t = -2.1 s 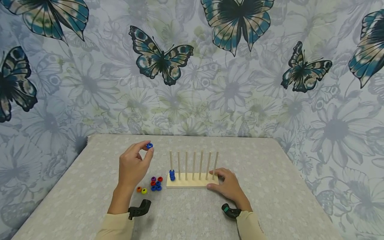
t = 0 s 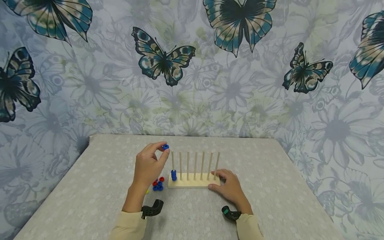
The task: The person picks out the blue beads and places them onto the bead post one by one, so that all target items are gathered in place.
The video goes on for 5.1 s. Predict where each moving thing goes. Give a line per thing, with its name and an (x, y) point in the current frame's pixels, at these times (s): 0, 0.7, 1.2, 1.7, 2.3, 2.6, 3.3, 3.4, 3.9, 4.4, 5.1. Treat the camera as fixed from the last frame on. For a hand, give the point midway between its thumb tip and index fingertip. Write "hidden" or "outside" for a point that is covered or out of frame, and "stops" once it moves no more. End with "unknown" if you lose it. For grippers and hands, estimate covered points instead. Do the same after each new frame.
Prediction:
blue bead: (166, 147) (169, 148) (171, 149) (172, 149) (172, 151) (172, 152) (172, 152) (174, 169) stops
left hand: (164, 147) (167, 148) (168, 149) (170, 150) (170, 151) (170, 152) (170, 153) (170, 153) (168, 152) (161, 154) (154, 159)

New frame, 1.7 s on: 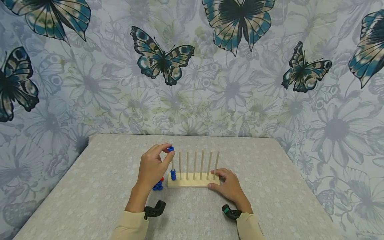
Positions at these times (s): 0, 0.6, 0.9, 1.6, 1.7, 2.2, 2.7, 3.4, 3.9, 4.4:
blue bead: (171, 149) (171, 151) (171, 151) (171, 152) (173, 168) stops
left hand: (169, 149) (169, 151) (169, 152) (169, 152) (169, 152) (167, 152) (160, 154) (153, 159) (152, 166) (150, 167)

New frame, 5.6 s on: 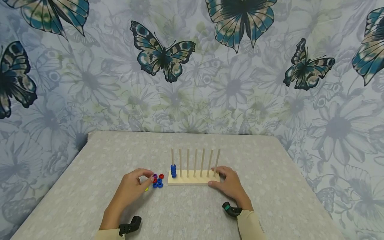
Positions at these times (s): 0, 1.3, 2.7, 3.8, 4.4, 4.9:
left hand: (149, 176) (151, 185) (151, 186) (151, 186) (151, 185) (151, 181)

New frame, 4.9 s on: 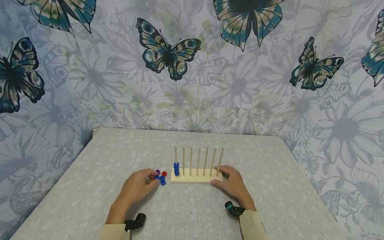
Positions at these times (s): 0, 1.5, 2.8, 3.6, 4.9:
blue bead: (157, 177) (157, 159) (172, 144) (174, 144) (175, 145)
left hand: (154, 178) (153, 160) (169, 144) (171, 145) (172, 147)

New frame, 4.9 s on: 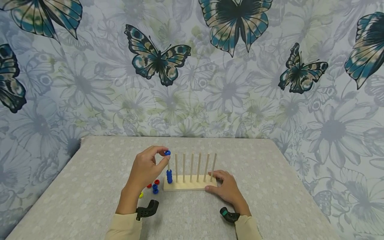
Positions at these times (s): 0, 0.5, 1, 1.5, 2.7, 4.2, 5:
blue bead: (167, 153) (168, 154) (169, 169) stops
left hand: (164, 154) (164, 155) (164, 155) (162, 153) (153, 161) (144, 178) (147, 182)

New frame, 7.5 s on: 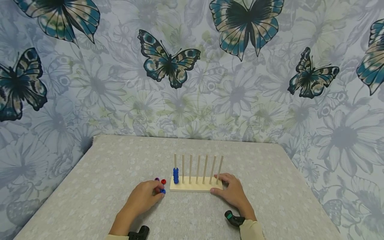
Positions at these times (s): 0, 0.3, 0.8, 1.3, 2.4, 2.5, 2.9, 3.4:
blue bead: (163, 191) (162, 191) (162, 188) (161, 185) (159, 171) (159, 169) (160, 163) (165, 157)
left hand: (160, 193) (160, 192) (159, 189) (158, 186) (155, 171) (155, 170) (157, 165) (161, 158)

